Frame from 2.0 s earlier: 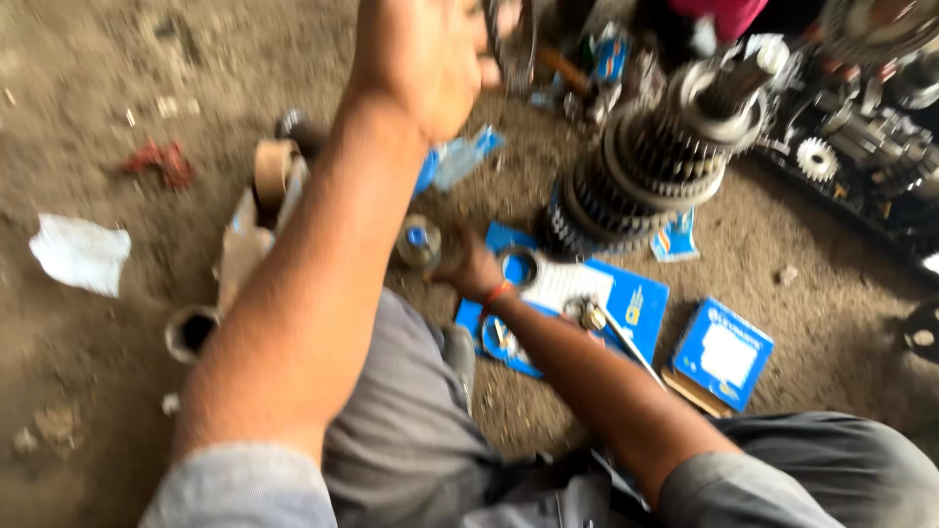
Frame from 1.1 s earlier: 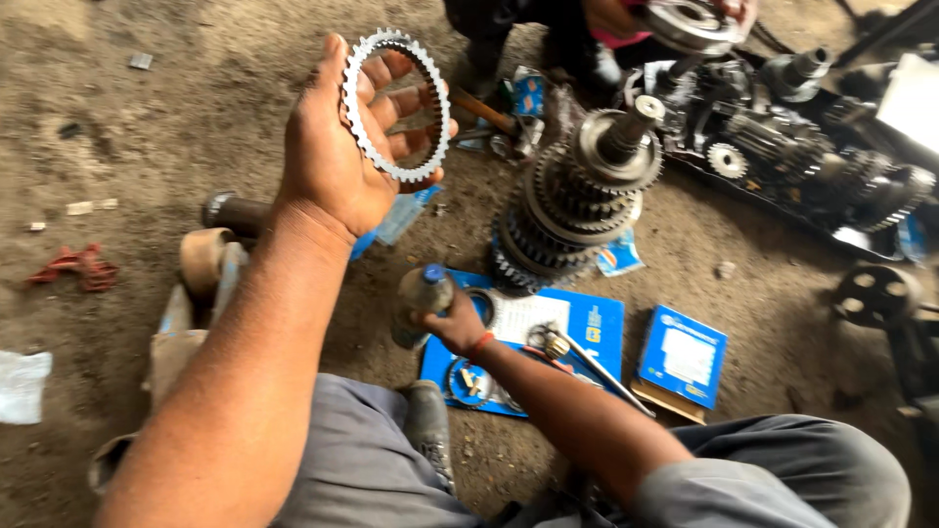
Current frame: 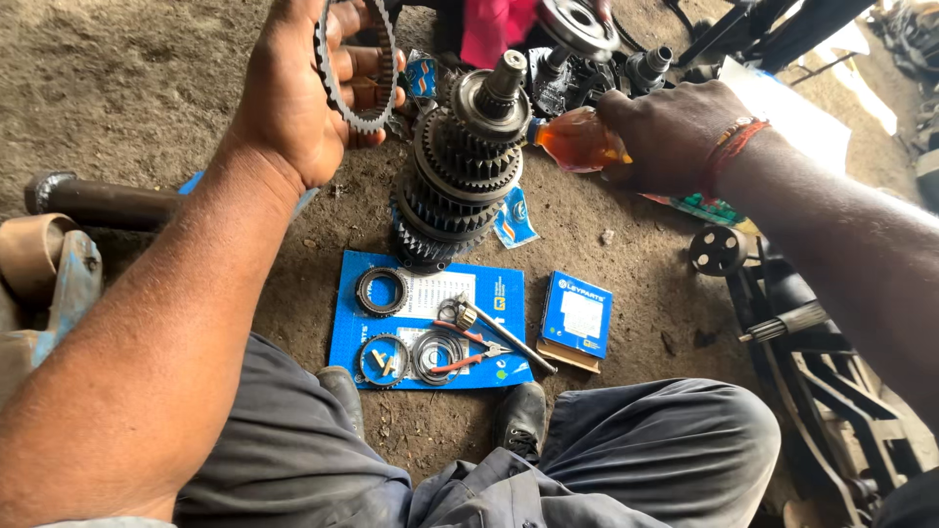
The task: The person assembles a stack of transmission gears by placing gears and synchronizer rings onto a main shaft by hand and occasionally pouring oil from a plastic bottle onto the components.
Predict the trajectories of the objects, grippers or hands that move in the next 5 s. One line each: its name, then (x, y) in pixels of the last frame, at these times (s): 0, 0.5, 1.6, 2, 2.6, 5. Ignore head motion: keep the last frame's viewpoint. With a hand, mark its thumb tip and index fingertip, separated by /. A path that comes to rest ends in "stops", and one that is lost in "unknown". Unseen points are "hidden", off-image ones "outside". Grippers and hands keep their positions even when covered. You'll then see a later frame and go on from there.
toothed synchronizer ring: (357, 56) (354, 55) (342, 51) (342, 47) (336, 45) hidden
plastic oil bottle with blue cap: (638, 154) (628, 124) (605, 40) (623, 71) (586, 55) (263, 240)
left hand: outside/(377, 6) outside/(377, 3) outside/(346, 8) outside/(344, 0) outside (233, 48)/(284, 75)
right hand: (609, 179)/(618, 121) (607, 142)/(616, 82) (590, 63)/outside (610, 95)/outside (569, 89)/(547, 1) (263, 256)/(271, 210)

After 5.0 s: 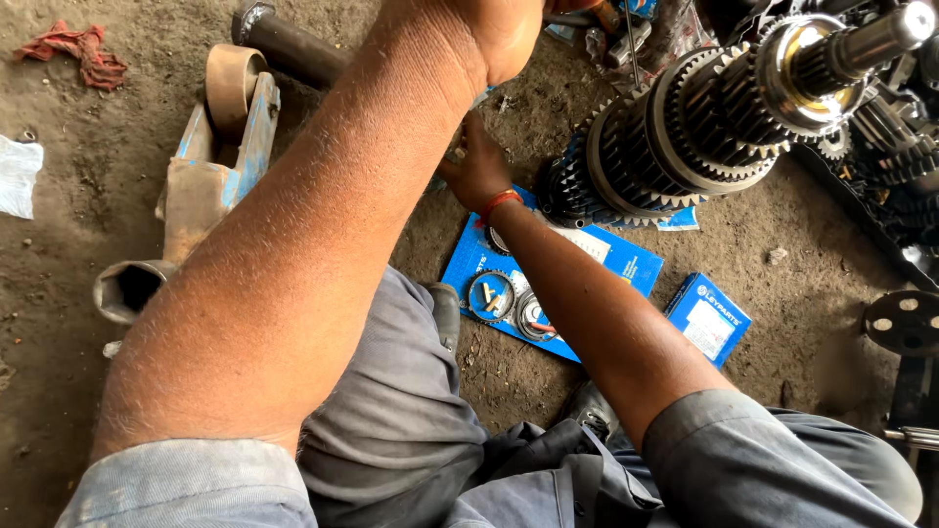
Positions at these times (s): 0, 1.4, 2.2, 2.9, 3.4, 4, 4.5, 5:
toothed synchronizer ring: hidden (783, 110) (767, 85) (767, 100) (762, 98) (805, 93) (799, 88) (790, 95)
plastic oil bottle with blue cap: (458, 151) hidden (478, 169) stops
left hand: outside (736, 181)/(912, 12) (731, 169)/outside (733, 165)/outside (736, 175)/outside (730, 196)/(718, 48) (694, 165)/(687, 6) (748, 168)/outside
right hand: (432, 157)/(456, 112) (705, 338)/(707, 280) (730, 140)/outside (726, 148)/(885, 16) (754, 205)/(819, 104) (716, 190)/(772, 106) (749, 136)/(852, 63) (728, 166)/(893, 15)

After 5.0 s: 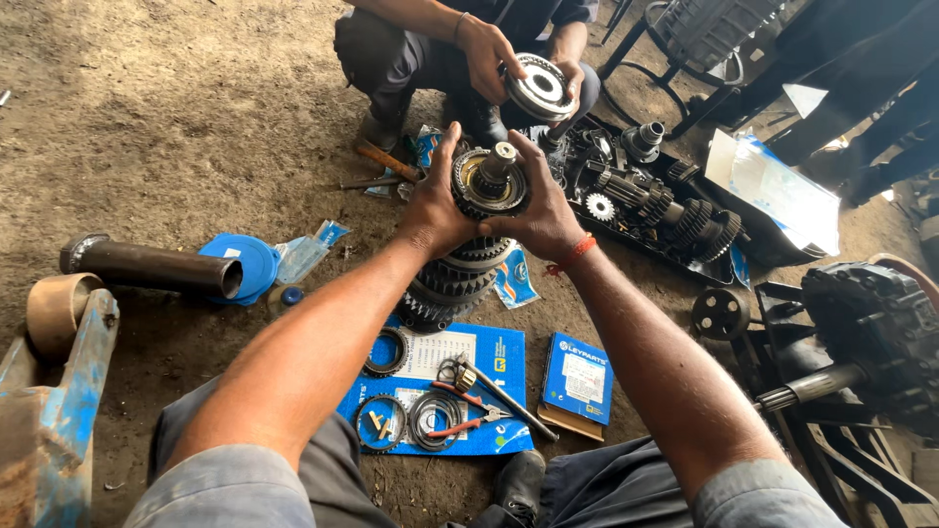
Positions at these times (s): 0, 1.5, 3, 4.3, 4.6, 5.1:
toothed synchronizer ring: (490, 182) (489, 183) (476, 176) (470, 185) (460, 189) (472, 191)
left hand: (500, 229)/(452, 121) (504, 230)/(456, 119) (494, 224)/(447, 121) (485, 236)/(451, 134) (473, 238)/(438, 140) (481, 269)/(432, 185)
right hand: (476, 234)/(512, 129) (501, 146)/(475, 157) (566, 281)/(571, 243) (571, 287)/(583, 242) (572, 287)/(583, 242) (569, 294)/(577, 248)

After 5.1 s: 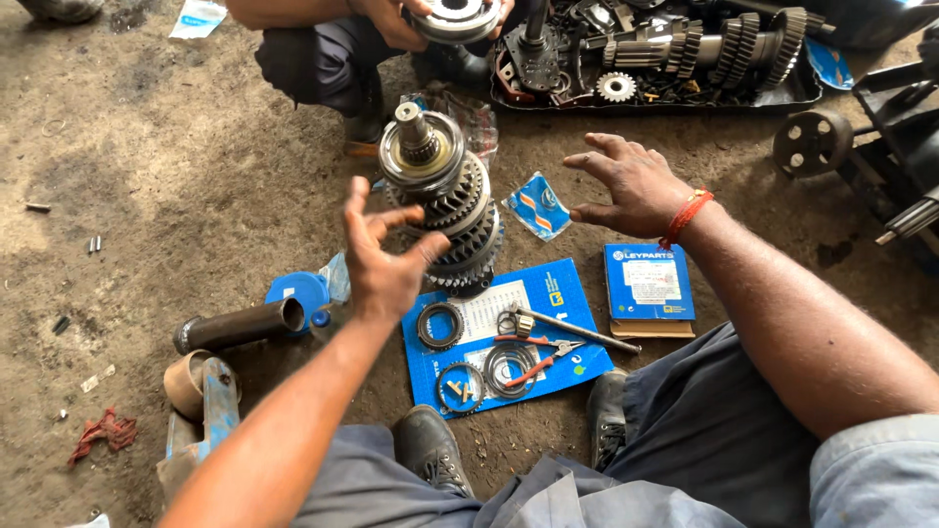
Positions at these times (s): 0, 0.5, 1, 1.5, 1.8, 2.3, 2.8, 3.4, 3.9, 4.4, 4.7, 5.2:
left hand: (449, 239)/(364, 180) (367, 197)/(326, 154) (435, 205)/(376, 132) (428, 206)/(375, 138) (428, 207)/(375, 137) (418, 240)/(375, 171) (392, 241)/(366, 182) (392, 239)/(365, 182) (383, 242)/(363, 191) (415, 228)/(388, 178) (450, 215)/(427, 171) (439, 211)/(424, 173)
right hand: (573, 219)/(567, 161) (543, 263)/(524, 220) (530, 274)/(512, 233) (534, 270)/(519, 230) (535, 271)/(520, 230) (546, 286)/(536, 247) (607, 438)/(628, 410) (596, 371)/(601, 345) (570, 319)/(559, 283) (556, 318)/(542, 281) stops

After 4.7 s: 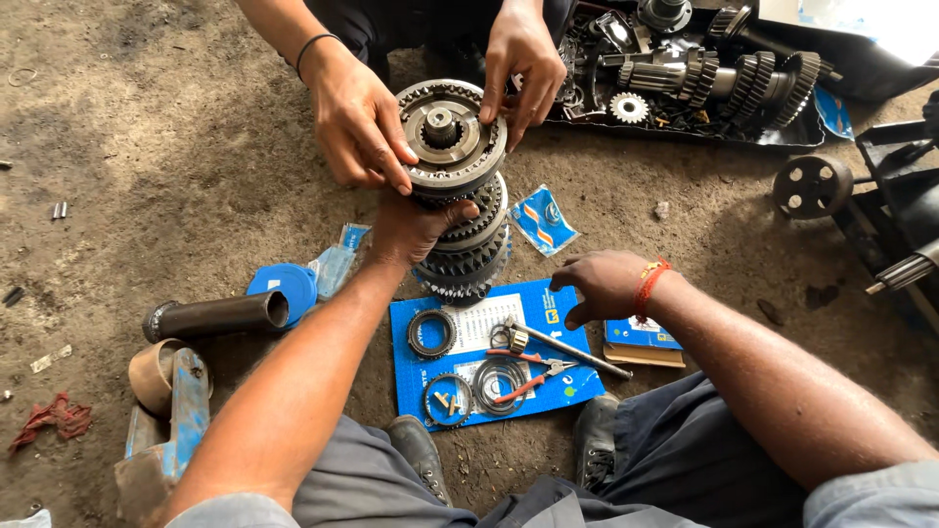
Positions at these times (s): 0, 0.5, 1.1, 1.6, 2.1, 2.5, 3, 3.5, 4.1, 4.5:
left hand: (479, 213)/(456, 166) (467, 208)/(452, 167) (459, 209)/(451, 164) (460, 211)/(450, 164) (459, 213)/(449, 163) (434, 209)/(411, 152) (416, 213)/(385, 156) (449, 217)/(406, 152) (464, 203)/(425, 142) (440, 205)/(400, 156)
right hand: (571, 330)/(556, 287) (571, 330)/(555, 286) (572, 331)/(557, 287) (573, 330)/(558, 285) (575, 326)/(558, 287) (591, 311)/(573, 259) (592, 306)/(573, 253) (593, 305)/(571, 250) (589, 310)/(569, 259) (577, 319)/(577, 314)

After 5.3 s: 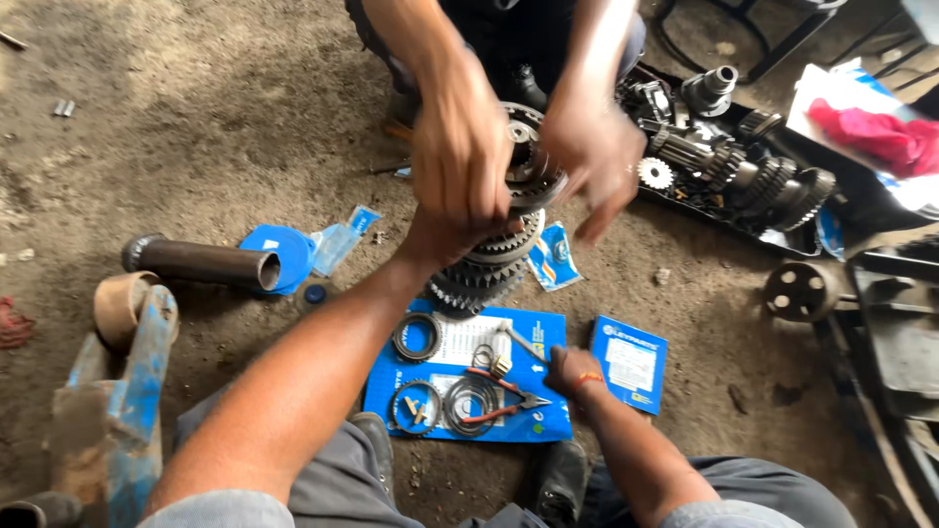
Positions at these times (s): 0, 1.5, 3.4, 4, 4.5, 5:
long steel rod: (540, 356) (541, 356) hidden (571, 55) (541, 80) (515, 53)
left hand: (515, 233)/(501, 181) (517, 204)/(488, 159) (526, 211)/(478, 128) (527, 214)/(479, 126) stops
right hand: (550, 375)/(557, 363) (552, 345)/(571, 335) unknown

